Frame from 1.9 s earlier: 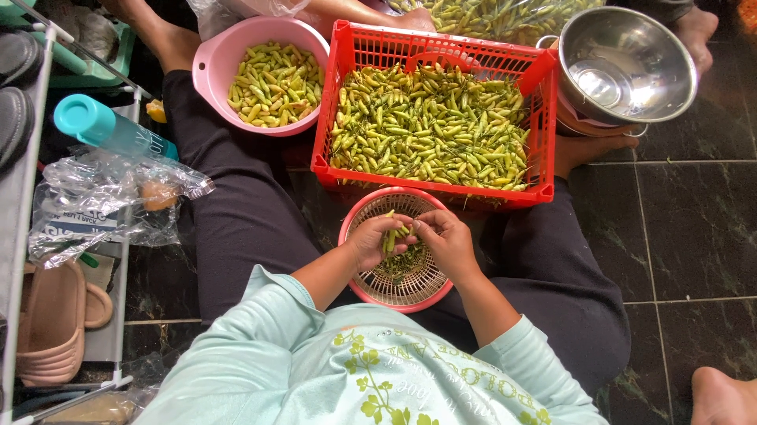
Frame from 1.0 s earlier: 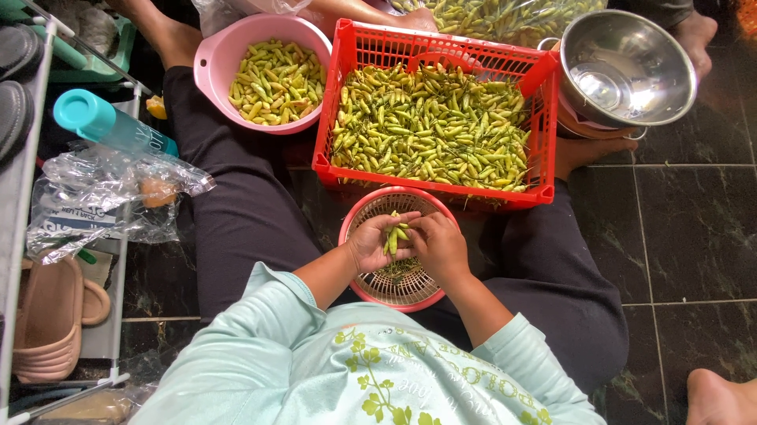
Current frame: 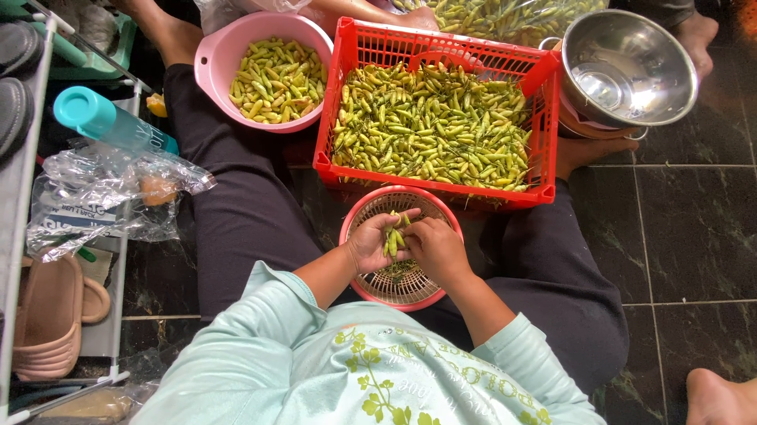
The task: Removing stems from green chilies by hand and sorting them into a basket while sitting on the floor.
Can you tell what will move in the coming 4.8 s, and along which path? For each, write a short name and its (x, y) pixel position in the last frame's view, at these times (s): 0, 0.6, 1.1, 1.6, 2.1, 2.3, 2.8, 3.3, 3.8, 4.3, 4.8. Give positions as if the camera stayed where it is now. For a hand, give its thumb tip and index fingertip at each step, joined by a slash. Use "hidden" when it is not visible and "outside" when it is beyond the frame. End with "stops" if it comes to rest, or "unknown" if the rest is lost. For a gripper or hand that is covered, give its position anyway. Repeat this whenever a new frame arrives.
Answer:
handful of green chilies: (394, 240) (392, 225) (386, 231) (391, 229) (395, 222) (397, 228) stops
left hand: (396, 216)/(417, 210) (412, 231)/(409, 229) (391, 211)/(401, 203) (396, 207)/(404, 206) (398, 205)/(398, 216) (399, 209)/(399, 219) (393, 202)/(412, 212) (408, 212)/(411, 214) (395, 204)/(408, 210) (400, 205)/(411, 213) (411, 235)/(411, 227)
right hand: (409, 240)/(406, 235) (416, 229)/(416, 228) (413, 229)/(413, 226) (409, 235)/(409, 226) (415, 228)/(417, 229) (409, 237)/(410, 240) (396, 239)/(402, 237) (414, 233)/(413, 234) (409, 236)/(414, 229) (414, 226)/(415, 225) (425, 226)/(421, 222)

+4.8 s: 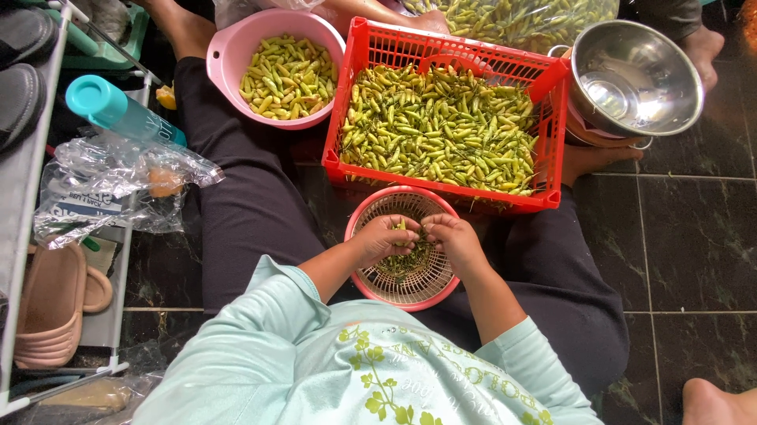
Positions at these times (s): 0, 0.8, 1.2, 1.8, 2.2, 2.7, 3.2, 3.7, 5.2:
handful of green chilies: (401, 228) (409, 243) (403, 249) hidden hidden hidden hidden hidden hidden
handful of green chilies: hidden hidden hidden hidden hidden (375, 107) (372, 116) (412, 203) (399, 217)
left hand: (414, 235)/(415, 227) (420, 229)/(420, 240) (415, 228)/(416, 243) (303, 37)/(264, 36) (404, 158)/(398, 129) (388, 117)/(385, 102) (370, 98)/(367, 93) (430, 195)/(429, 190) (412, 217)/(407, 212)
right hand: (428, 227)/(424, 223) (419, 229)/(426, 221) (418, 231)/(422, 232) (428, 228)/(428, 222) (426, 229)/(425, 226) (429, 227)/(427, 225) (428, 227)/(428, 224) (439, 207)/(435, 203) (424, 225)/(425, 229)

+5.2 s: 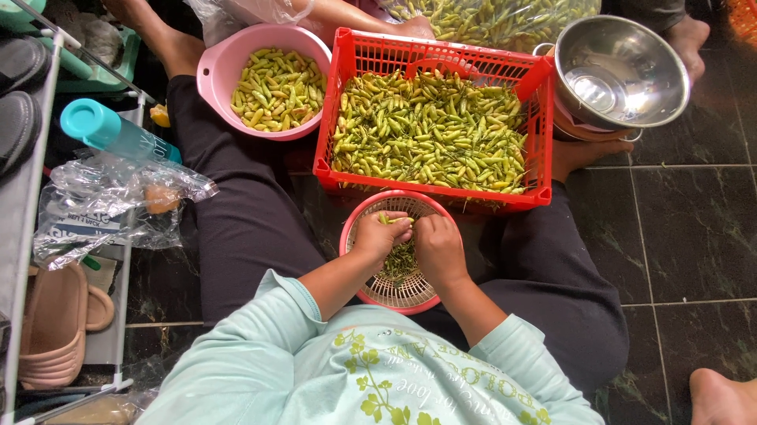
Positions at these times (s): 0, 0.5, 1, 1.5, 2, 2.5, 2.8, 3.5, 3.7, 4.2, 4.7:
handful of green chilies: (394, 221) (396, 221) (398, 220) (401, 223) (400, 227) (357, 175) hidden hidden hidden hidden hidden
handful of green chilies: hidden hidden hidden hidden hidden hidden hidden hidden hidden (379, 102) (419, 207)
left hand: (408, 220)/(403, 215) (395, 206)/(400, 207) (411, 225)/(407, 213) (382, 198)/(413, 206) (405, 211)/(407, 209) (357, 153)/(355, 151) (267, 48)/(225, 54) (413, 117)/(405, 102) (422, 125)/(415, 116) (372, 84)/(381, 84) (422, 200)/(425, 200)
right hand: (418, 227)/(420, 231) (396, 239)/(394, 240) (419, 224)/(421, 224) (391, 242)/(403, 239) (414, 231)/(411, 232) (413, 237)/(419, 231) (418, 233)/(421, 231) (407, 245)/(408, 241) (408, 242)/(407, 240) (413, 242)/(414, 241) (417, 220)/(422, 218)

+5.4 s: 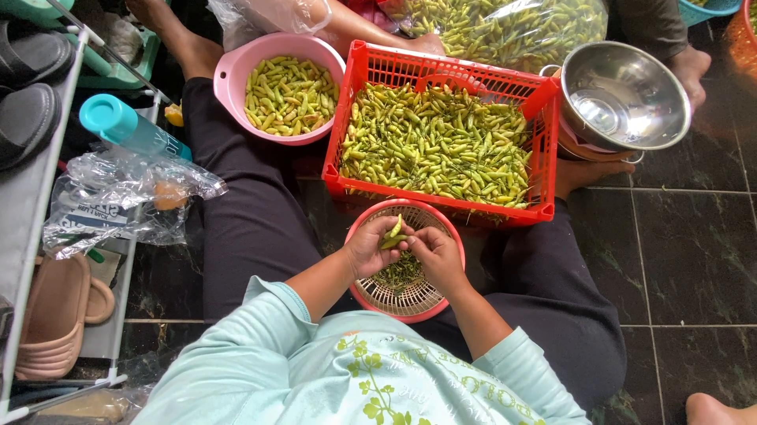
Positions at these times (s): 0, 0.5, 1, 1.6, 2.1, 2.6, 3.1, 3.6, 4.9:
handful of green chilies: (393, 235) (409, 240) (398, 245) (390, 234) (398, 234) (411, 242) (397, 247) (405, 247) (408, 219)
left hand: (396, 218)/(403, 226) (416, 246)/(415, 239) (410, 230)/(411, 233) (392, 215)/(400, 219) (392, 221)/(398, 228) (410, 237)/(411, 234) (398, 238)/(405, 242) (419, 256)/(416, 247) (404, 212)/(400, 212)
right hand: (408, 240)/(408, 242) (420, 238)/(418, 236) (410, 242)/(410, 245) (424, 231)/(418, 227) (423, 238)/(424, 235) (425, 239)/(431, 235) (412, 243)/(412, 235) (421, 236)/(423, 229) (424, 240)/(419, 251)

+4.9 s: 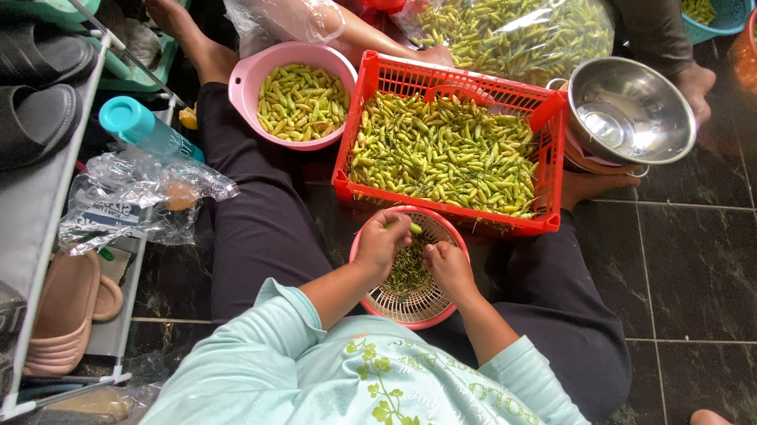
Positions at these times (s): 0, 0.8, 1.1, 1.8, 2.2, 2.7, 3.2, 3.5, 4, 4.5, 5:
handful of green chilies: hidden hidden hidden hidden (425, 228) (416, 233) (410, 247) (409, 245) (409, 243) (404, 244) (402, 242)
left hand: (410, 220)/(405, 219) (400, 176)/(393, 172) (411, 154)/(399, 162) (418, 146)/(410, 143) (430, 216)/(435, 220) (422, 239)/(424, 235) (409, 252)/(408, 252) (404, 252)/(398, 258) (413, 239)/(412, 242) (407, 231)/(412, 233) (403, 227)/(413, 230)
right hand: (428, 247)/(422, 258) (417, 261)/(419, 261) (415, 259)/(414, 260) (427, 248)/(426, 244) (443, 225)/(440, 212) (428, 238)/(426, 243) (414, 253)/(416, 252) (411, 247)/(420, 254) (409, 254)/(417, 247) (431, 236)/(425, 237) (419, 245)/(418, 250)

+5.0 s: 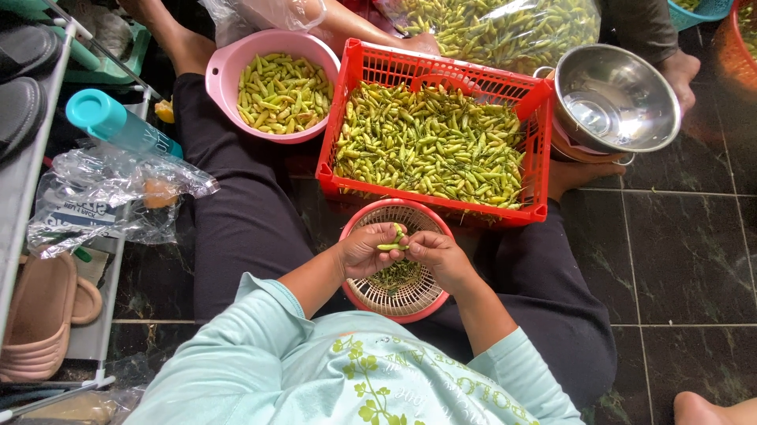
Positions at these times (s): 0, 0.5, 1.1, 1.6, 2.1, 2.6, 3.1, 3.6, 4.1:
handful of green chilies: (393, 241) (303, 94) hidden hidden hidden hidden hidden hidden hidden
handful of green chilies: hidden hidden hidden hidden (419, 216) (419, 225) (397, 241) (408, 245) hidden
left hand: (394, 225)/(404, 228) (299, 88)/(299, 70) (408, 171)/(416, 155) (394, 146)/(390, 138) (416, 215)/(411, 206) (421, 231)/(418, 219) (407, 252)/(409, 220) (404, 256)/(405, 247) (316, 94)/(311, 81)
right hand: (410, 244)/(410, 248) (417, 248)/(411, 240) (409, 249)/(409, 243) (417, 238)/(416, 234) (423, 226)/(427, 224) (424, 228)/(422, 229) (400, 252)/(405, 233) (414, 246)/(414, 246) (420, 243)/(416, 238)

